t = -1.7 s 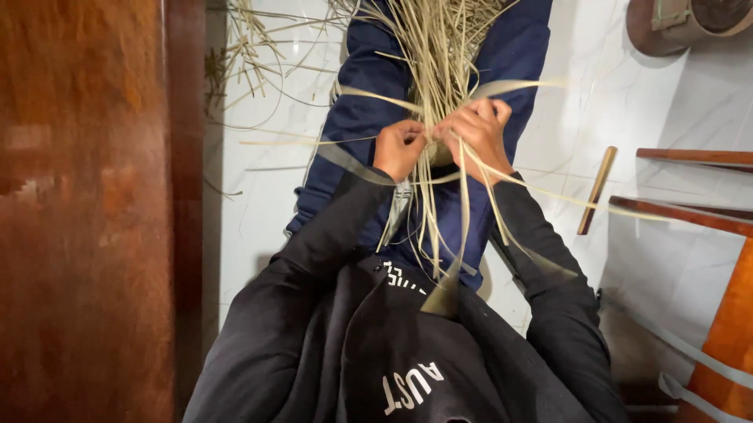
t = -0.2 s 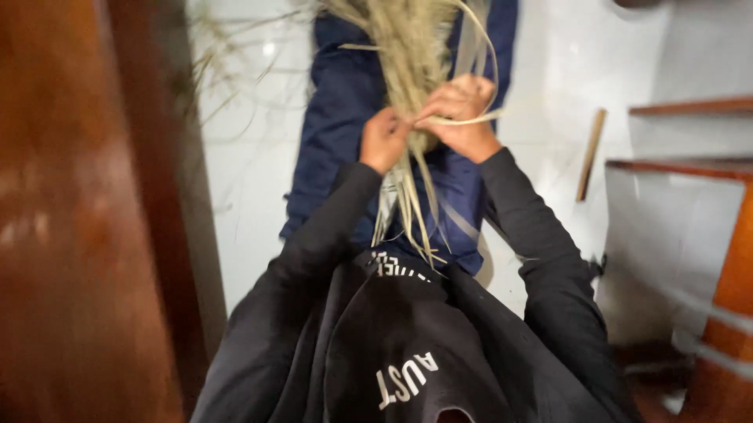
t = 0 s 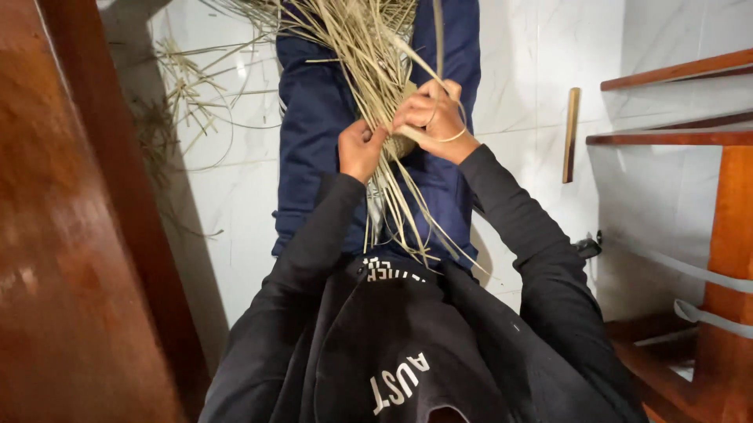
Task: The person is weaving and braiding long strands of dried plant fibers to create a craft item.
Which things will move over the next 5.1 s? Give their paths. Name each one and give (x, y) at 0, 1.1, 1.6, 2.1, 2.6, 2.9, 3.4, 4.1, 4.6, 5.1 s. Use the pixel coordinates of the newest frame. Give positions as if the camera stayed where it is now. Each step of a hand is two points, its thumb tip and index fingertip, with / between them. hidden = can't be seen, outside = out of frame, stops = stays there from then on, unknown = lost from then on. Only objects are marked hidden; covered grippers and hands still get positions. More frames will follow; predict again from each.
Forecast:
left hand: (382, 133)/(383, 128) (391, 128)/(391, 122) (397, 128)/(394, 122) (401, 125)/(397, 125) (396, 122)/(392, 123) (398, 127)/(396, 122) (400, 127)/(394, 120) (397, 111)/(392, 127) (384, 96)/(384, 118) (401, 118)/(395, 112)
right hand: (393, 126)/(396, 128) (400, 126)/(407, 124) (399, 124)/(404, 112) (403, 112)/(413, 116) (405, 123)/(409, 123) (402, 122)/(410, 119) (399, 115)/(405, 116) (399, 150)/(409, 119) (438, 278)/(413, 269) (401, 110)/(396, 106)

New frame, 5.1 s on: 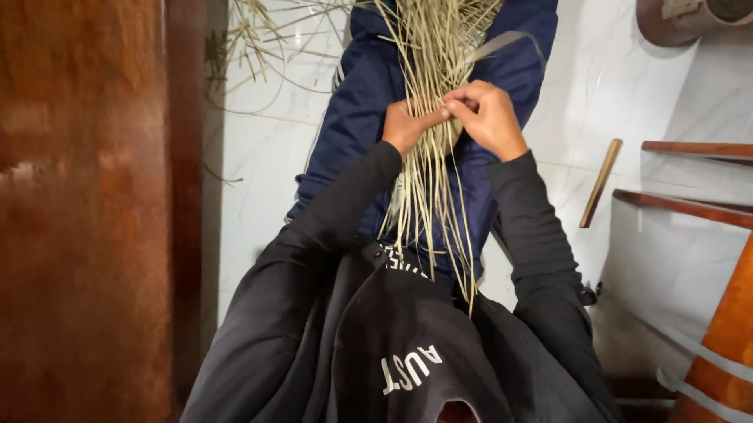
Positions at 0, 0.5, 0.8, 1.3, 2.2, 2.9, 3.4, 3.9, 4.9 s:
left hand: (446, 114)/(440, 107) (448, 107)/(441, 111) (446, 93)/(427, 115) (444, 111)/(449, 106) (416, 125)/(412, 126) (413, 128)/(415, 128) (408, 120)/(411, 120) (410, 123)/(412, 122) (414, 118)/(415, 116)
right hand: (451, 106)/(448, 101) (440, 118)/(438, 113) (334, 182)/(334, 184) (442, 126)/(450, 119) (450, 135)/(441, 142) (445, 106)/(455, 93) (455, 134)/(464, 90) (428, 123)/(423, 109) (422, 112)/(424, 113)

